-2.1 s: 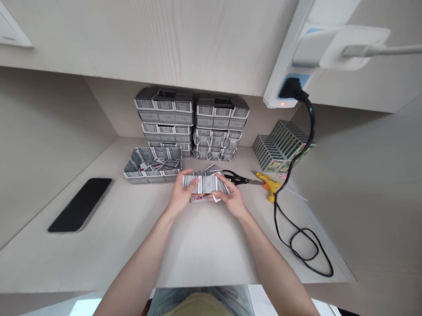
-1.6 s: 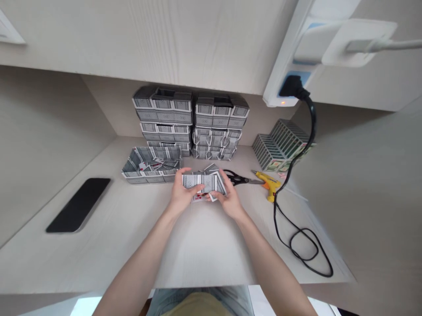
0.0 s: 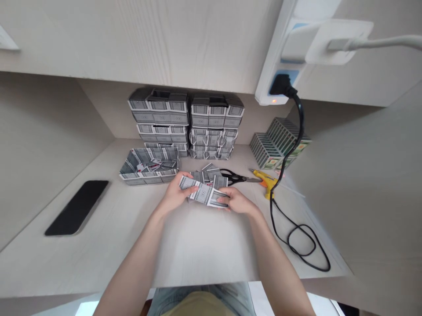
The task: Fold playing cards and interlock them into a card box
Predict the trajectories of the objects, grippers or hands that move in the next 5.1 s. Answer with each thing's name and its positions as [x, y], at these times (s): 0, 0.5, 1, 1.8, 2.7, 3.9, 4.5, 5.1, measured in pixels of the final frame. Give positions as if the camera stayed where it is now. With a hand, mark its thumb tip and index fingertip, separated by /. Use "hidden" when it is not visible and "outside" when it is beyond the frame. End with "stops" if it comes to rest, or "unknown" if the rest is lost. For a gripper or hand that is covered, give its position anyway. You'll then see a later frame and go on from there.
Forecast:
strip of interlocked grey cards: [203, 193] [206, 190] [204, 187] [206, 187] [190, 190] [190, 188] [190, 187] [193, 189]
folded grey card: [221, 182] [221, 182] hidden hidden [220, 184] [221, 192] stops
left hand: [197, 187]/[192, 180] [200, 189]/[193, 177] [197, 185]/[188, 178] [204, 187]/[195, 181] [183, 186]/[178, 182] stops
right hand: [217, 201]/[219, 203] [218, 197]/[221, 196] [223, 184]/[223, 186] [226, 180]/[221, 189] [218, 194]/[221, 178] [212, 202]/[219, 185] [212, 202]/[217, 183] [211, 201]/[217, 183]

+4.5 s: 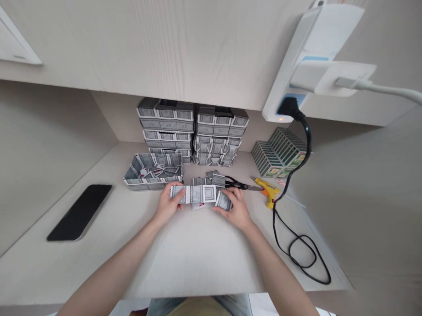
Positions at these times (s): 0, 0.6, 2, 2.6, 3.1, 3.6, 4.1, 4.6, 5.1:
strip of interlocked grey cards: [194, 194] [197, 197] [201, 205] [201, 207] [201, 207] [202, 206] [203, 209] [204, 210] [204, 213]
folded grey card: [224, 201] [224, 201] [222, 209] [219, 211] [217, 211] [219, 212] [218, 213] stops
left hand: [186, 191]/[182, 187] [188, 192]/[183, 188] [191, 196]/[187, 193] [194, 198]/[189, 196] [195, 200]/[190, 196] [196, 215]/[195, 192] [198, 221]/[201, 198] [200, 221]/[201, 200] [200, 225]/[202, 205]
right hand: [215, 210]/[220, 191] [215, 209]/[220, 191] [212, 221]/[213, 199] [210, 222]/[210, 200] [208, 223]/[210, 200] [212, 219]/[211, 197] [208, 222]/[208, 201] [209, 223]/[209, 203] [207, 226]/[208, 206]

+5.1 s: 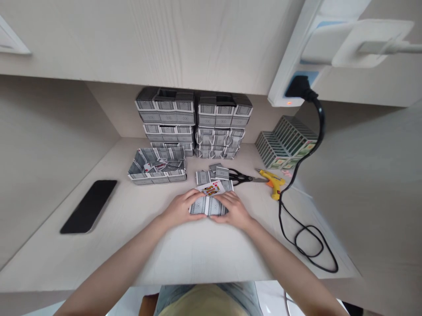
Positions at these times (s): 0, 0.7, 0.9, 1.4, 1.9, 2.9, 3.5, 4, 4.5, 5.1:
left hand: [204, 217]/[206, 197] [201, 211]/[202, 191] [199, 208]/[201, 189] [204, 216]/[204, 190] [202, 210]/[202, 192] [204, 214]/[206, 196] [205, 213]/[205, 194] [206, 215]/[207, 191] [208, 217]/[208, 197] [204, 211]/[204, 191]
right hand: [211, 218]/[211, 199] [214, 218]/[215, 189] [218, 211]/[217, 192] [216, 215]/[214, 195] [216, 214]/[215, 193] [218, 217]/[214, 198] [216, 215]/[214, 197] [215, 214]/[214, 194] [215, 217]/[212, 198] [218, 213]/[217, 193]

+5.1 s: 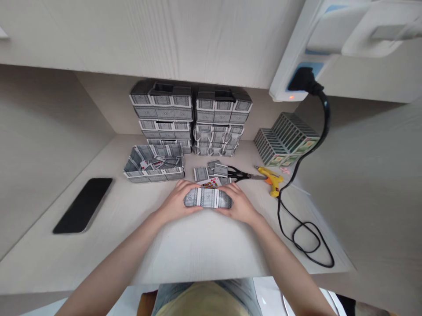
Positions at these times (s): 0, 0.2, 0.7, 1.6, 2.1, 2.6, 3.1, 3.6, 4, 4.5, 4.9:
strip of interlocked grey cards: [208, 198] [208, 199] [208, 201] [208, 197] [208, 201] [208, 199] [208, 183] [209, 191] [210, 205] [208, 209] [208, 209]
red face playing card: [209, 183] [209, 183] [209, 183] [209, 183] [209, 183] [209, 183] [209, 183] [209, 183] [209, 183] [209, 183] [205, 190]
left hand: [202, 208]/[202, 188] [202, 209]/[203, 190] [201, 211]/[204, 192] [196, 198]/[200, 182] [202, 201]/[200, 195] [200, 197]/[198, 196] [183, 178]/[194, 187] [191, 194]/[195, 186] [196, 204]/[200, 201] [195, 197]/[190, 200] [202, 202]/[204, 188]
right hand: [217, 210]/[216, 191] [216, 212]/[215, 192] [215, 214]/[212, 195] [218, 197]/[220, 199] [216, 202]/[217, 200] [224, 188]/[222, 203] [232, 185]/[227, 182] [230, 188]/[231, 174] [231, 188]/[231, 176] [226, 193]/[229, 176] [229, 188]/[233, 179]

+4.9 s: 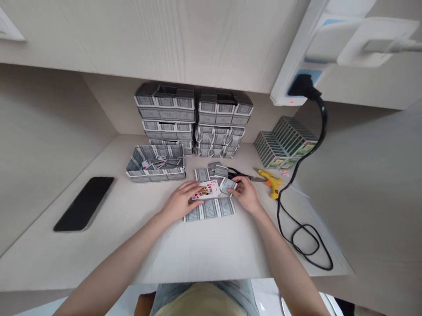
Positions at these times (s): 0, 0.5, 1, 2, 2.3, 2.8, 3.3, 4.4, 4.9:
folded grey card: [228, 186] [230, 182] [232, 185] [224, 191] [226, 189] [223, 191] [223, 193] [221, 194] [219, 195]
left hand: [202, 202]/[205, 188] [199, 199]/[201, 186] [197, 195]/[198, 181] [201, 200]/[203, 188] [200, 199]/[201, 187] [201, 201]/[203, 188] [201, 202]/[202, 190] [205, 206]/[206, 193] [208, 207]/[208, 194]
right hand: [229, 190]/[233, 181] [234, 184]/[236, 184] [234, 185]/[235, 180] [225, 189]/[223, 190] [227, 188]/[224, 188] [224, 189]/[222, 189] [225, 191]/[223, 192] [220, 192]/[219, 190] [217, 196]/[217, 192]

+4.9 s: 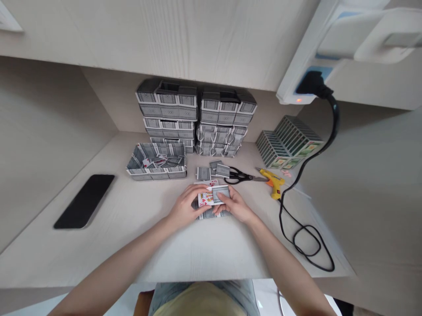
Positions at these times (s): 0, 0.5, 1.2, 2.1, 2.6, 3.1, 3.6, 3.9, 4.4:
red face playing card: [208, 197] [221, 210] [205, 189] [205, 176] [206, 176] [209, 182] [207, 186] [208, 188] [209, 190]
folded grey card: [221, 195] [211, 198] [194, 183] [191, 180] [193, 180] [196, 185] [194, 186] stops
folded grey card: [223, 170] [223, 170] [223, 170] [225, 182] [225, 181] [223, 185] [223, 187] [224, 189] [224, 192]
left hand: [209, 206]/[210, 193] [204, 203]/[204, 188] [192, 186]/[190, 173] [192, 185]/[184, 176] [194, 186]/[187, 176] [195, 189]/[192, 179] stops
right hand: [219, 195]/[219, 191] [217, 200]/[215, 196] [228, 179]/[229, 173] [219, 191]/[224, 173] [220, 190]/[224, 173] [221, 193]/[221, 175] [219, 196]/[219, 179] [219, 199]/[219, 181] [216, 204]/[217, 180]

